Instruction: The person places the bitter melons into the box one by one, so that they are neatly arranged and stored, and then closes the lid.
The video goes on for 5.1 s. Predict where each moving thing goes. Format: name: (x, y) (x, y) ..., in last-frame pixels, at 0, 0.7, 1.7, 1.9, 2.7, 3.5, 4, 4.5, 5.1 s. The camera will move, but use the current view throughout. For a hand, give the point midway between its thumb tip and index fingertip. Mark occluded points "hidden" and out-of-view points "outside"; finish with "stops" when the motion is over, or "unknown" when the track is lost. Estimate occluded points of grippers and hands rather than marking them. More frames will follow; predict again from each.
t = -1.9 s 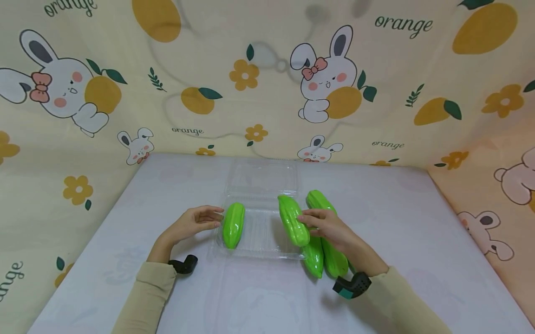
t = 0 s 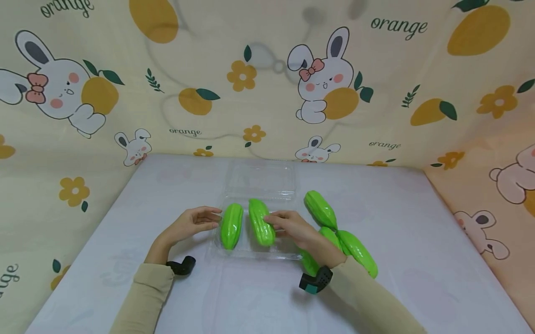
green bitter melon: (262, 223) (255, 223) (252, 227) stops
right hand: (270, 219) (264, 220) (261, 226) (261, 227) (262, 227) (266, 227) (270, 229) (277, 224) (286, 216)

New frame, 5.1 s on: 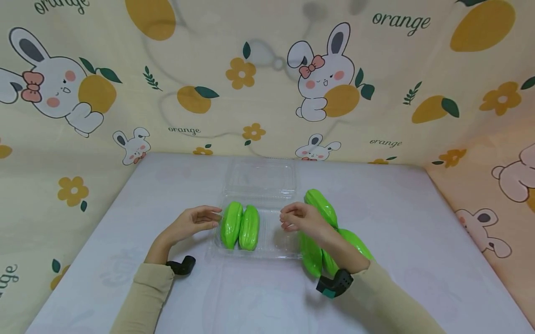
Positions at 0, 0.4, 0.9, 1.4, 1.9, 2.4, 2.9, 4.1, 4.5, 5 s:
right hand: (286, 216) (295, 209) (308, 201) (317, 195) (324, 190) (328, 187) (326, 192) stops

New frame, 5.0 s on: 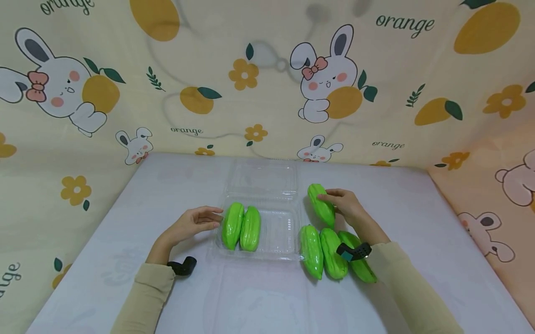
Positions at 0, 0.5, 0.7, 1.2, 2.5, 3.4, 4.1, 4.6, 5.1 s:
green bitter melon: (322, 205) (322, 204) (320, 204) (316, 205) (303, 210) (294, 214) (286, 218) (280, 221) (275, 223)
right hand: (326, 194) (326, 191) (324, 191) (322, 192) (311, 198) (304, 202) (294, 206) (288, 208) (282, 210)

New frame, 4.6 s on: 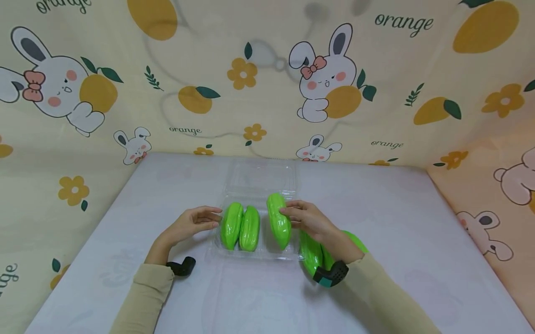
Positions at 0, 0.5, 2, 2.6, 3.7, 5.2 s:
green bitter melon: (279, 221) (274, 222) (266, 224) (267, 226) stops
right hand: (287, 208) (282, 210) (276, 214) (277, 216) (281, 217) (295, 218)

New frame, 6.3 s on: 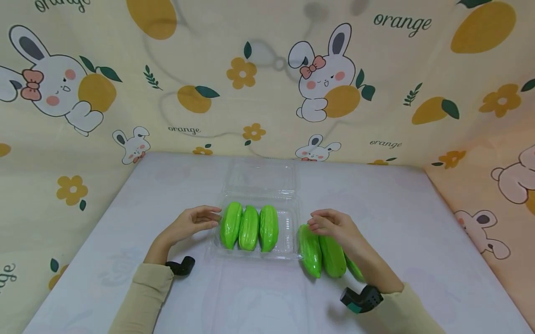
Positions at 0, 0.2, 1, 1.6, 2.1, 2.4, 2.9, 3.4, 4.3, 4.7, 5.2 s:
green bitter melon: (354, 263) (354, 263) (354, 263) (354, 263) (354, 263) (354, 263) (354, 263) (354, 263) (357, 251) (355, 247) (355, 244)
right hand: (317, 215) (320, 215) (339, 213) (350, 217) (356, 221) (356, 224) (355, 234) (352, 238) (353, 235) (353, 231) (354, 227)

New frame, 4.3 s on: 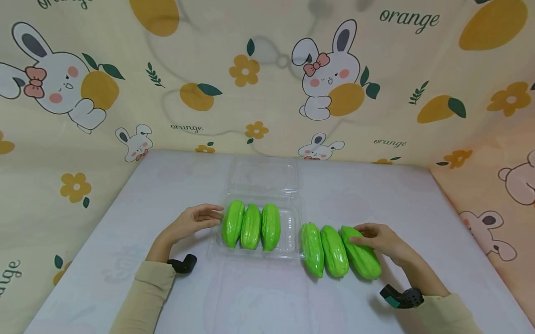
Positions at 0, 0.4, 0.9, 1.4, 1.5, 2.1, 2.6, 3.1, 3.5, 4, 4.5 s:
green bitter melon: (360, 252) (359, 248) (359, 245) (353, 240) (352, 240) (342, 235) (335, 233) (329, 232) (323, 233) (317, 229) (309, 228)
right hand: (356, 235) (356, 231) (357, 227) (352, 222) (351, 222) (341, 217) (336, 214) (329, 214) (323, 215) (319, 211) (313, 209)

